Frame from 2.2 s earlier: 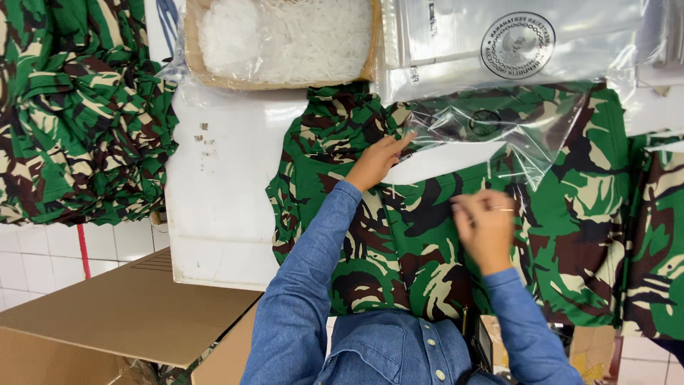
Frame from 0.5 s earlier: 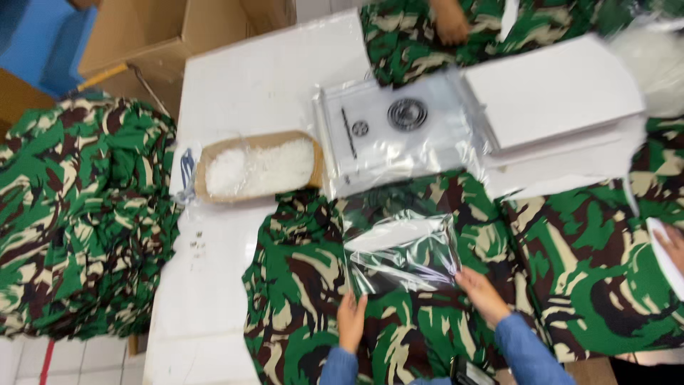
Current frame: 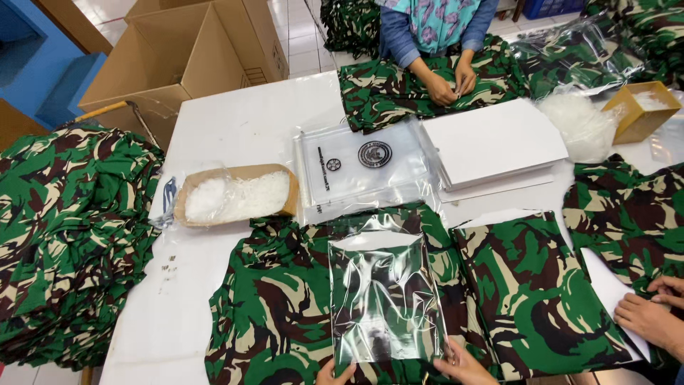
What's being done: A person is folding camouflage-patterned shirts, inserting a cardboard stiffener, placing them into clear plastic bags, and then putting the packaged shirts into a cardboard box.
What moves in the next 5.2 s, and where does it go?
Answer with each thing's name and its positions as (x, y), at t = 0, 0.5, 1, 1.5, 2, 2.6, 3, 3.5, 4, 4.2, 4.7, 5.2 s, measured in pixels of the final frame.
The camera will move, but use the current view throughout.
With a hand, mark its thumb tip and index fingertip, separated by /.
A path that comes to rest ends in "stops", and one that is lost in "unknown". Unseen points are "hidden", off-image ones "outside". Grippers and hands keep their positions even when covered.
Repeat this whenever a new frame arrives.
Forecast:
folded camouflage shirt with cardboard insert: (383, 299) (384, 281) (384, 284) (384, 284) (384, 284) (384, 284) (387, 284) (335, 309) outside outside stops
clear plastic bag: (383, 299) (386, 284) (387, 276) (386, 279) (384, 286) (386, 283) (388, 281) (338, 304) outside outside stops
left hand: (355, 358)/(351, 357) (361, 350)/(361, 360) (366, 370)/(362, 371) (366, 370)/(367, 369) (338, 374)/(335, 357) (354, 373)/(356, 369) (344, 351)/(335, 354) (300, 335)/(291, 333) outside outside (237, 309)/(233, 290) (276, 280)/(262, 269)
right hand: (435, 350)/(436, 341) (439, 330)/(443, 332) (415, 362)/(412, 332) (366, 383)/(369, 383) outside (454, 364)/(452, 360) (450, 340)/(464, 335) (441, 338)/(436, 309) (425, 334)/(425, 308) (420, 331)/(423, 305) (411, 329)/(410, 306) (441, 185)/(460, 167)

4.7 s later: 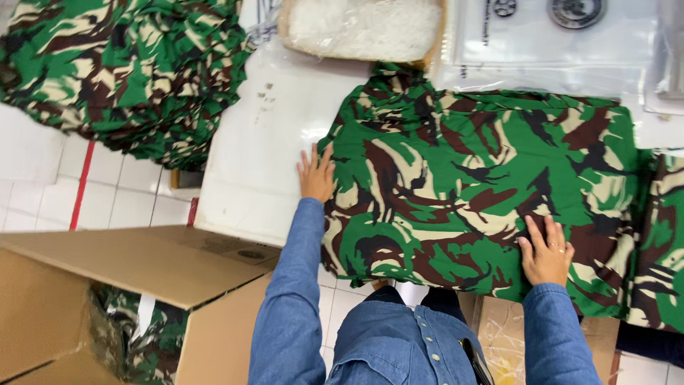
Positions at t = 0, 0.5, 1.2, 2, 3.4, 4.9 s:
white cardboard stiffener: hidden outside outside (492, 200) (383, 202) (387, 223)
left hand: (333, 165)/(330, 143) (381, 146)/(365, 129) (376, 144)/(358, 131) (440, 203)/(436, 191) (316, 200)/(315, 199) (358, 210)/(353, 181)
right hand: (521, 239)/(528, 216) (655, 77)/outside outside (529, 208)/(551, 212) (394, 171)/(386, 155) (388, 235)/(381, 211)

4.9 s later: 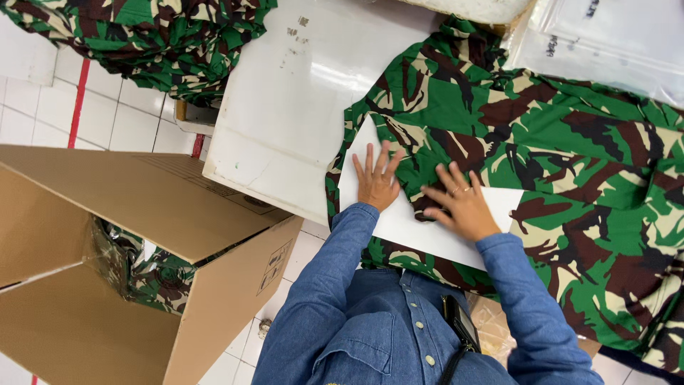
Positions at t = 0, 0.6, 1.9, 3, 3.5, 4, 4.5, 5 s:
camouflage shirt: (513, 176) (513, 176) (485, 198) (560, 157) (560, 157) (560, 157) (512, 189) (510, 191)
left hand: (395, 181)/(398, 150) (400, 187)/(394, 179) (383, 175)/(385, 165) unknown
right hand: (425, 217)/(423, 189) (389, 291)/(409, 275) (391, 196)/(402, 183) outside outside (382, 177)/(379, 178) (376, 172)/(369, 171) (383, 171)/(373, 175)

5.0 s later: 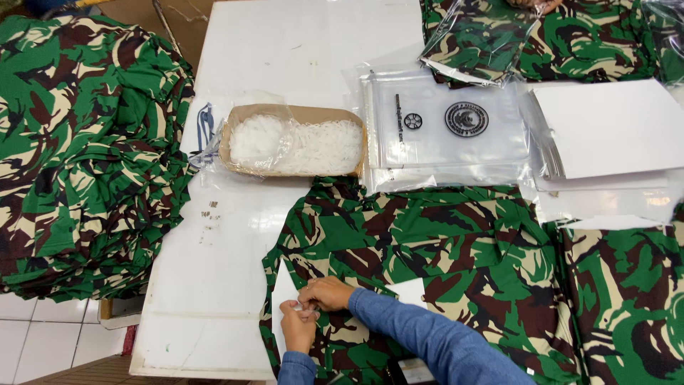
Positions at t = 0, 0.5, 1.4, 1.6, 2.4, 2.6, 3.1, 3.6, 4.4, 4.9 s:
camouflage shirt: (417, 289) (429, 313) (427, 296) (439, 289) (420, 301) (421, 295) (353, 306) (378, 292) (453, 323) (454, 316)
white cardboard stiffener: (351, 310) (351, 310) (351, 310) (351, 310) (351, 310) (348, 312) (299, 300) (314, 270) (435, 252) (435, 249)
left hand: (314, 319)/(298, 311) (366, 327)/(365, 308) (404, 311)/(392, 289) (407, 297)/(410, 276) (383, 325)/(383, 317) (339, 363)/(338, 358) (349, 384)/(326, 378) (330, 333)/(324, 338) (402, 272)/(396, 276) (397, 263)/(393, 264)
right hand: (316, 306)/(308, 313) (404, 346)/(393, 323) (513, 242)/(497, 240) (527, 241)/(527, 244) (528, 299)/(534, 267) (529, 307)/(529, 282) (322, 289)/(319, 280) (402, 258)/(415, 253) (487, 255)/(490, 258) (486, 248)/(496, 248)

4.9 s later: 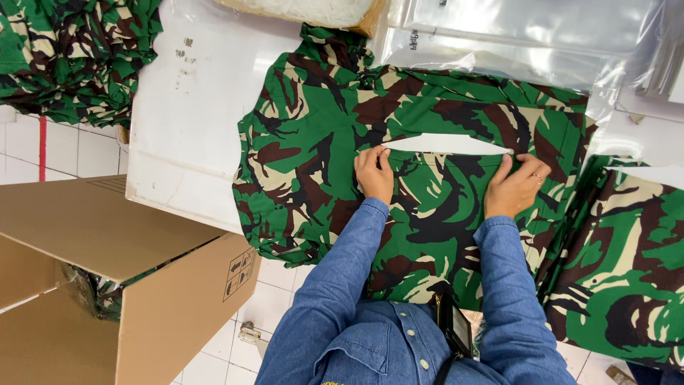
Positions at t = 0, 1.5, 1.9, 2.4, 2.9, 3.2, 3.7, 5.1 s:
white cardboard stiffener: (445, 144) (452, 144) (450, 140) (461, 146) (468, 147) (470, 148) (468, 143) (435, 146)
left hand: (391, 151)/(387, 150) (393, 155)/(390, 144) (395, 156)/(399, 138) (401, 153)/(399, 154) (405, 156)/(402, 155) (404, 155)/(403, 154) (401, 153)/(400, 150) (480, 172)/(479, 162)
right hand: (507, 158)/(520, 161) (528, 128)/(522, 109) (507, 122)/(510, 105) (408, 152)/(406, 146) (411, 143)/(406, 150) (409, 148)/(406, 156) (401, 151)/(401, 149) (501, 172)/(504, 169)

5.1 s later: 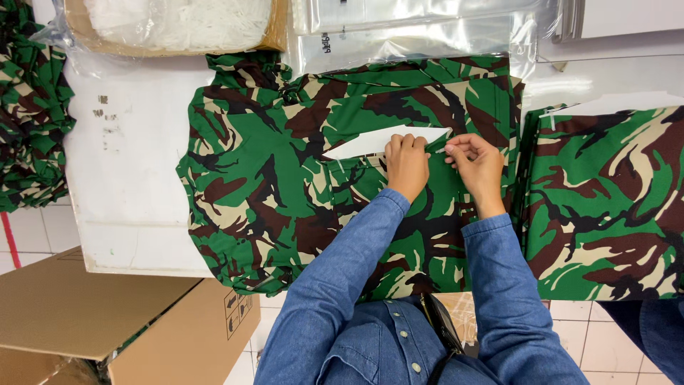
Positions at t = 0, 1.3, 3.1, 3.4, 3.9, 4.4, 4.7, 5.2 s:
white cardboard stiffener: (383, 140) (379, 143) (390, 115) stops
clear plastic bag: (417, 13) (417, 13) (397, 99) (397, 173) (404, 155) (407, 153) (410, 144) (440, 71)
right hand: (448, 151)/(450, 147) (433, 150)/(433, 148) (422, 154)/(403, 155) (445, 229)/(429, 219) (392, 229)/(395, 223) (399, 236)/(400, 235) (423, 248)/(410, 237) (506, 157)/(510, 119)

